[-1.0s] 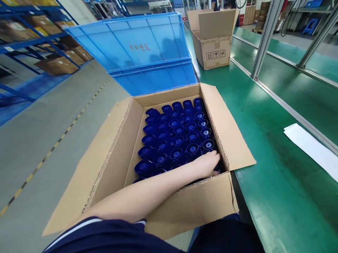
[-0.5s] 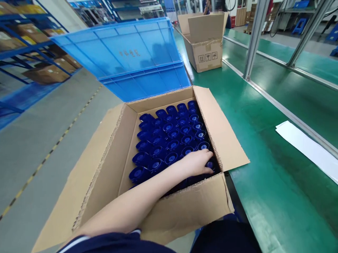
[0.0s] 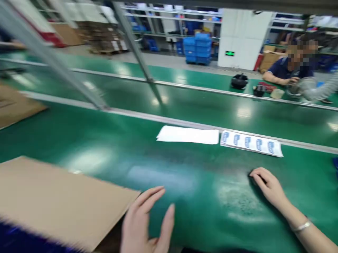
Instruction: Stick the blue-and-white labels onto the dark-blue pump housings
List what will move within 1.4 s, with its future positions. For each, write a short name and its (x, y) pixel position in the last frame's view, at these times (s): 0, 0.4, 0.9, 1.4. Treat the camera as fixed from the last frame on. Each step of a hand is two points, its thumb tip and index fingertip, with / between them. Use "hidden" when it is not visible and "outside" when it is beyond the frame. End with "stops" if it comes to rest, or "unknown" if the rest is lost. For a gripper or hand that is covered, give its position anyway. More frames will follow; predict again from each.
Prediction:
strip of blue-and-white labels: (251, 143) (251, 143) (249, 140) (245, 138)
right hand: (255, 176)/(252, 179) (258, 166)/(254, 163) (262, 153)/(269, 137) (260, 150)/(268, 135)

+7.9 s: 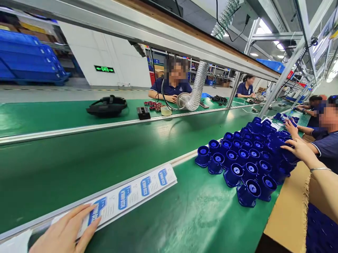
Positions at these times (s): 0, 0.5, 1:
dark-blue pump housing: (285, 143) (288, 144) (228, 157)

